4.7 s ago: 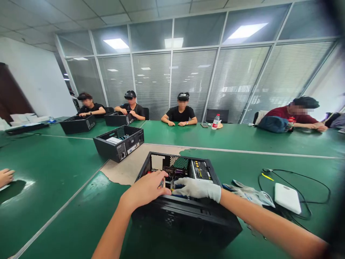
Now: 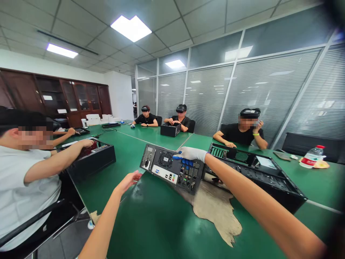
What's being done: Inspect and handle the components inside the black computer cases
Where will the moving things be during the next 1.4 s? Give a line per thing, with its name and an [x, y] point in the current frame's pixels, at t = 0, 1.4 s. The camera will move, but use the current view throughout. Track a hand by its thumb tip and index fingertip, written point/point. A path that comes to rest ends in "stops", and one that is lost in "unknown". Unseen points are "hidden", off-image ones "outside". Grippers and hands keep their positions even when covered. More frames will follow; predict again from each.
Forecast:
small black computer case with blue fan: [171, 168] outside
left hand: [139, 170]/[142, 175] [195, 207]/[190, 195]

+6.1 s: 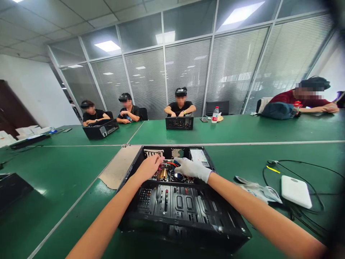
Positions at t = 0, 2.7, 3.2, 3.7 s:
black computer case with mesh panel and yellow-labelled power supply: [180, 123] [173, 158] [184, 187] [184, 182]
large black computer case with drive bays and orange wires: [178, 194] [31, 182] stops
left hand: [163, 159]/[161, 165] outside [160, 192]/[153, 195] [166, 169]/[164, 172]

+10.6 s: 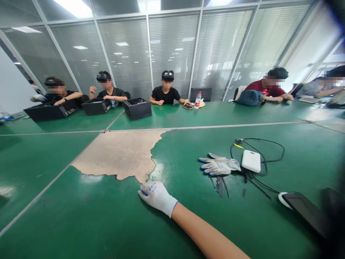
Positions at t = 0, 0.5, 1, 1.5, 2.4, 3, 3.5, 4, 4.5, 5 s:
right hand: [140, 192]/[144, 193] [140, 191]/[145, 193] [170, 153]/[167, 151] [190, 159]/[191, 182] [215, 171]/[211, 189] [206, 177]/[208, 189] [210, 169]/[210, 190] [206, 168]/[208, 190] [191, 180]/[206, 192] [187, 172]/[204, 190]

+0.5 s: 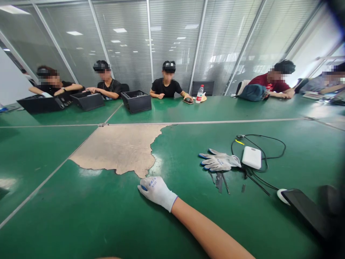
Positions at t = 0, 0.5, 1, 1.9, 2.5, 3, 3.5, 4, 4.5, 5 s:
right hand: [139, 186]/[143, 187] [170, 149]/[167, 146] [193, 156]/[194, 180] [225, 172]/[215, 188] [214, 179]/[212, 188] [219, 170]/[214, 190] [214, 168]/[212, 190] [195, 181]/[209, 191] [190, 170]/[208, 189] [197, 172]/[202, 189]

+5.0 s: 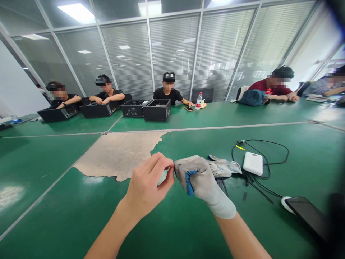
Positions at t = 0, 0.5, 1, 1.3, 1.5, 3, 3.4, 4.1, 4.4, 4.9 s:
left hand: [169, 167]/[173, 173] [165, 170]/[171, 176] [163, 170]/[170, 175] [168, 171]/[170, 176] [170, 170]/[171, 174] [172, 164]/[175, 171] [172, 169]/[174, 172] [163, 174]/[168, 176] [164, 172]/[168, 177] [170, 170]/[173, 178]
right hand: [187, 178]/[190, 194] [182, 177]/[191, 195] [181, 176]/[191, 194] [185, 177]/[193, 196] [184, 176]/[195, 195] [188, 177]/[184, 189] [189, 180]/[184, 188] [185, 184]/[181, 189] [184, 181]/[180, 190] [192, 185]/[190, 195]

